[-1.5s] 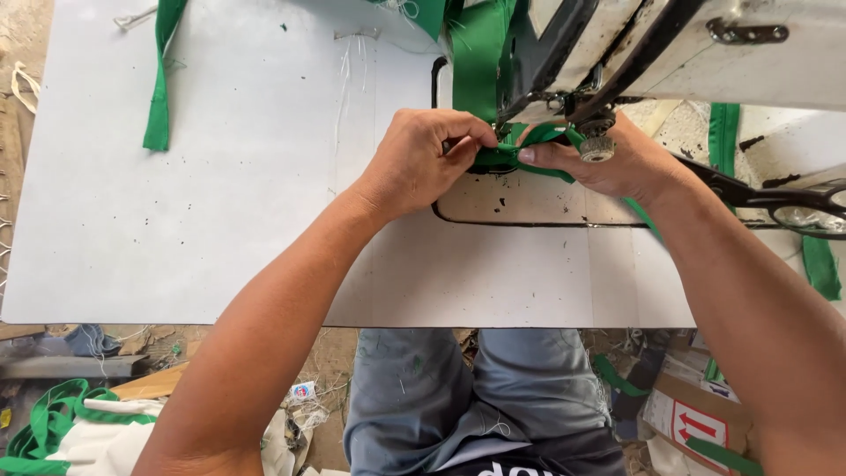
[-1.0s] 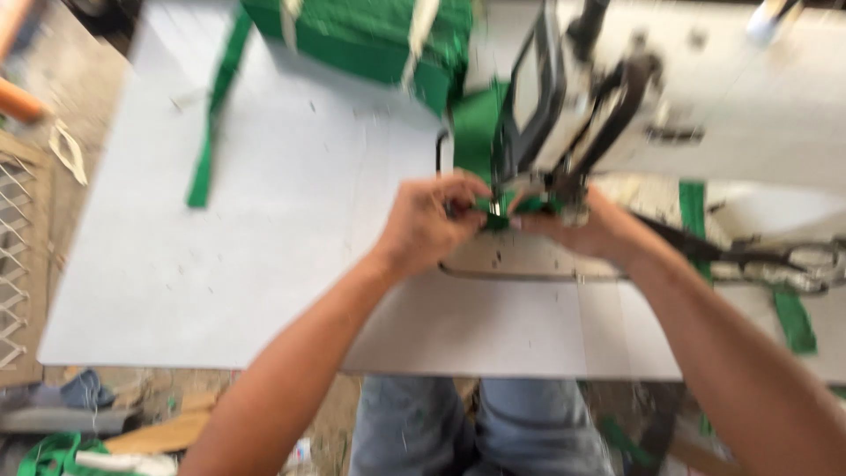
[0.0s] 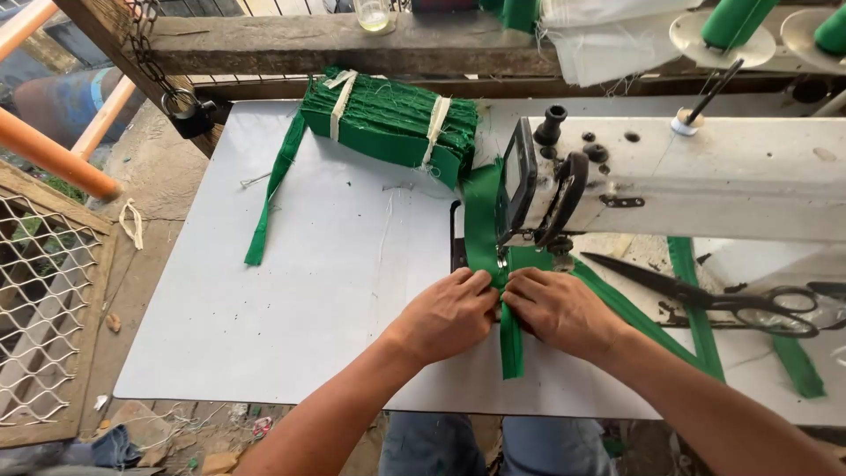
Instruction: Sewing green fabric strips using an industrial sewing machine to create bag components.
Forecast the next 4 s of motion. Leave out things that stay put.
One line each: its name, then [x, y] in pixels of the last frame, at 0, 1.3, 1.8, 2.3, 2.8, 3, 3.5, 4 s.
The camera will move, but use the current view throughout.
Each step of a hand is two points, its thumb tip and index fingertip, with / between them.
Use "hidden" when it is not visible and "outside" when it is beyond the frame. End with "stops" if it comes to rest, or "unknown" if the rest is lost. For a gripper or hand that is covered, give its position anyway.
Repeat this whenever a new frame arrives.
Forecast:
green fabric panel with zipper: [492, 245] [489, 259] [493, 249] [485, 231] [484, 229] [484, 225] [428, 238] [415, 264]
left hand: [486, 306]/[483, 312] [483, 309]/[489, 302] [484, 292]/[492, 285] [485, 271]/[483, 270] [466, 263]/[483, 267] [473, 265]/[482, 266] [548, 314]/[500, 280] [496, 295]/[498, 285]
right hand: [505, 305]/[505, 302] [516, 347]/[505, 328] [515, 326]/[508, 310] [517, 309]/[505, 290] [514, 311]/[505, 288] [514, 312]/[505, 290] [580, 290]/[587, 290] [529, 296]/[527, 295]

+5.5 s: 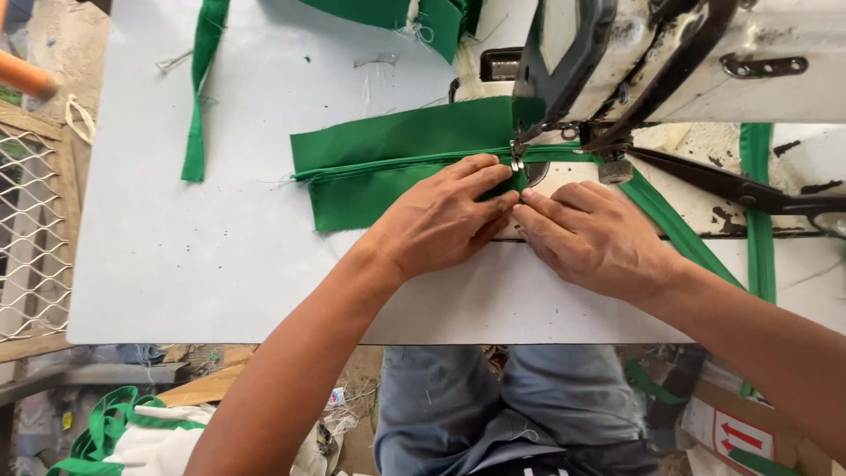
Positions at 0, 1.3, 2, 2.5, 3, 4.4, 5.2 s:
green fabric panel with zipper: [407, 163] [404, 117] [410, 120] [394, 121] [354, 170] [368, 315] [381, 314]
large black scissors: [760, 198] [760, 198] [760, 198] [760, 198] [760, 198] [483, 250] [449, 271]
left hand: [510, 216]/[514, 199] [492, 184]/[508, 162] [490, 179]/[482, 129] [485, 147]/[474, 140] [428, 154]/[422, 122] [356, 270]/[325, 243] [362, 281]/[361, 233]
right hand: [525, 226]/[512, 209] [518, 285]/[525, 214] [560, 321]/[582, 259] [557, 308]/[579, 266] [563, 295]/[571, 261] [428, 240]/[462, 245] [398, 245]/[437, 253]

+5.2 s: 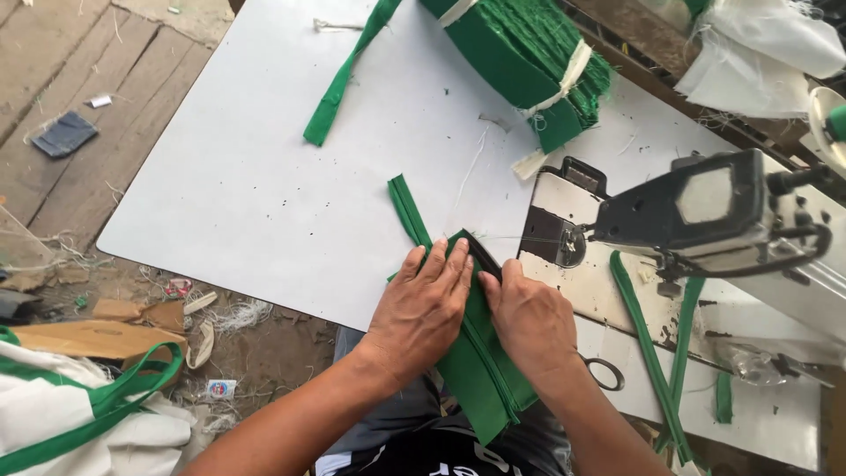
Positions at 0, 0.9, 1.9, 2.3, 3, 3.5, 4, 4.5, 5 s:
green fabric panel with zipper: [465, 331] [430, 282] [422, 287] [401, 291] [402, 280] [414, 281] [470, 318] [502, 314] [492, 321]
large black scissors: [535, 315] [634, 368] [594, 367] [636, 325] [672, 315] [667, 323] stops
left hand: [455, 297]/[470, 257] [448, 280]/[442, 244] [490, 373]/[502, 354] [475, 360]/[492, 336] [470, 225]/[448, 179] [474, 293]/[461, 230] [500, 398]/[529, 317] [487, 370]/[495, 290] [424, 327]/[395, 316]
right hand: [485, 276]/[508, 294] [591, 330]/[617, 348] [539, 348]/[574, 359] [602, 294]/[613, 313] [643, 285]/[650, 277] [552, 349]/[554, 312] [506, 386]/[533, 301] [511, 396]/[542, 317] [498, 389]/[511, 345]

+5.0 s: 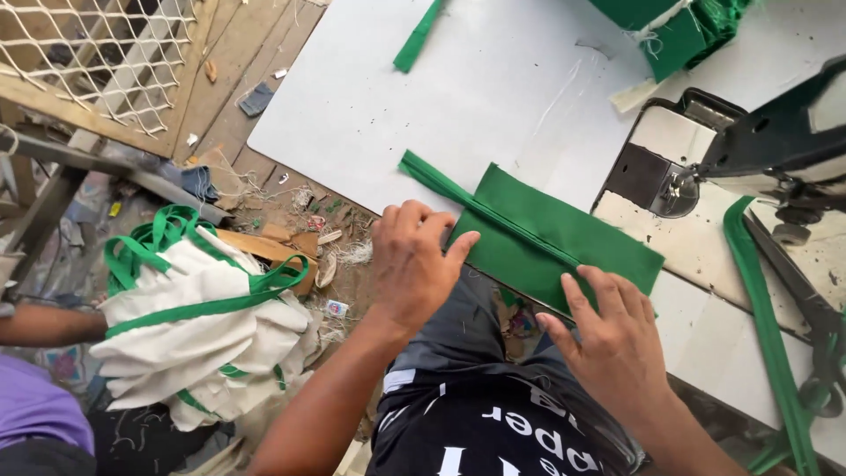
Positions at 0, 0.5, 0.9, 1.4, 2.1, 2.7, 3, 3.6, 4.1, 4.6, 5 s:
green fabric panel with zipper: [549, 247] [543, 193] [444, 139] [520, 183] [520, 169] [517, 166] [516, 167] [517, 166] [524, 164] [503, 176] [523, 191]
left hand: [475, 239]/[450, 227] [510, 184]/[511, 111] [613, 267]/[619, 258] [524, 300]/[527, 276] [510, 280]/[501, 272] [503, 273]/[487, 281] [500, 276]/[488, 284] [502, 273]/[490, 277] [506, 268]/[502, 274] [510, 278]/[516, 282] [530, 258]/[544, 264]
right hand: [545, 319]/[568, 278] [554, 206]/[557, 136] [652, 156]/[643, 171] [555, 292]/[549, 279] [525, 272]/[527, 263] [526, 267]/[534, 268] [526, 267]/[534, 271] [550, 274]/[547, 261] [514, 296]/[529, 269] [534, 283]/[535, 271] [522, 292]/[528, 284]

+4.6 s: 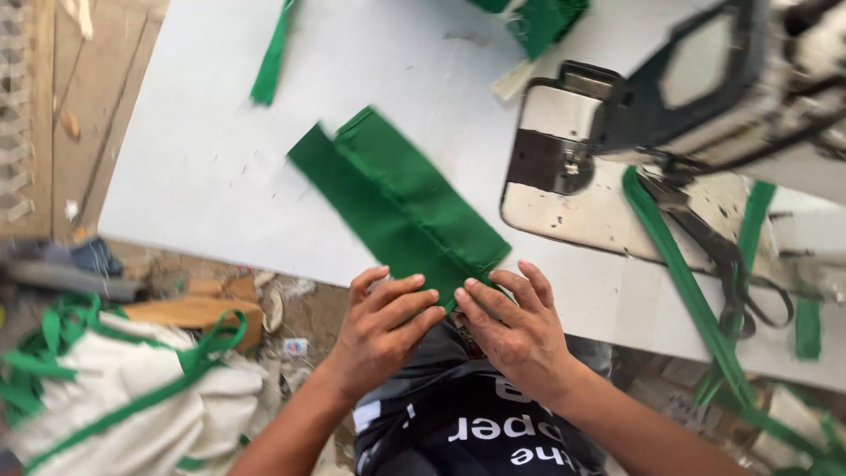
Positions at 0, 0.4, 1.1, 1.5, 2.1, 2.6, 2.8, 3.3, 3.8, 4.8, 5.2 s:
green fabric panel with zipper: [399, 205] [411, 235] [474, 215] [471, 212] [478, 183] [463, 181] [462, 181] [464, 170] [468, 176] [462, 171] [466, 168]
left hand: [433, 312]/[441, 312] [434, 309]/[451, 311] [559, 200]/[554, 195] [566, 210]/[565, 206] [555, 225]/[572, 188] [549, 222]/[570, 187] [546, 221]/[569, 189] [546, 207]/[565, 185] [548, 227]/[553, 208] [535, 206]/[545, 176] [546, 190]/[540, 189]
right hand: [460, 304]/[458, 294] [442, 335]/[447, 323] [564, 243]/[566, 236] [564, 241]/[565, 227] [567, 214]/[570, 200] [563, 216]/[562, 201] [565, 218]/[564, 203] [570, 212]/[567, 196] [576, 223]/[567, 196] [569, 186]/[568, 194] [569, 211]/[574, 202]

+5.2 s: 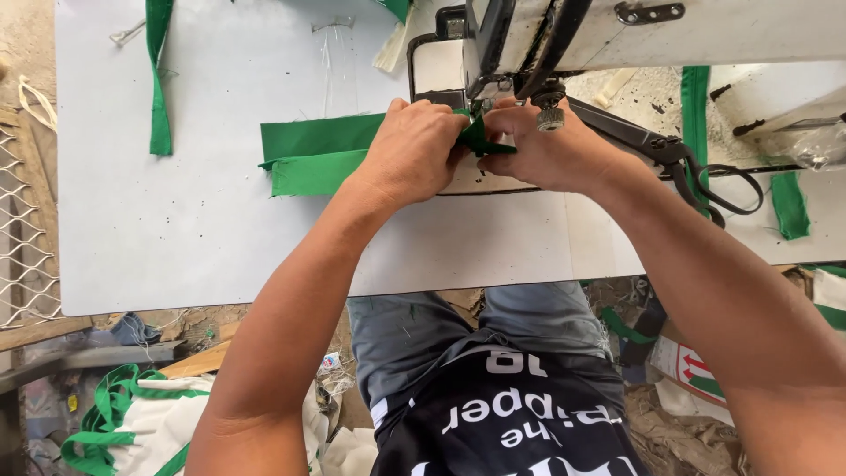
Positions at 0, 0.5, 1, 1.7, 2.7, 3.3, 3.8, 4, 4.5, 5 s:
green fabric panel with zipper: [370, 153] [376, 156] [374, 157] [377, 137] [378, 117] [369, 121] [378, 152] stops
left hand: [460, 149]/[454, 149] [457, 167]/[457, 171] [442, 155]/[444, 160] [452, 125]/[447, 136] [451, 160]/[464, 132] [455, 174]/[457, 168] [462, 191]/[469, 148] [462, 183]/[468, 159] [455, 178]/[460, 163] [475, 196]/[470, 148]
right hand: [483, 163]/[488, 153] [488, 170]/[495, 167] [495, 172]/[490, 159] [484, 149]/[498, 152] [506, 130]/[501, 131] [488, 149]/[493, 151] [502, 173]/[484, 152] [496, 176]/[488, 163] [472, 198]/[490, 158] [474, 207]/[491, 165]

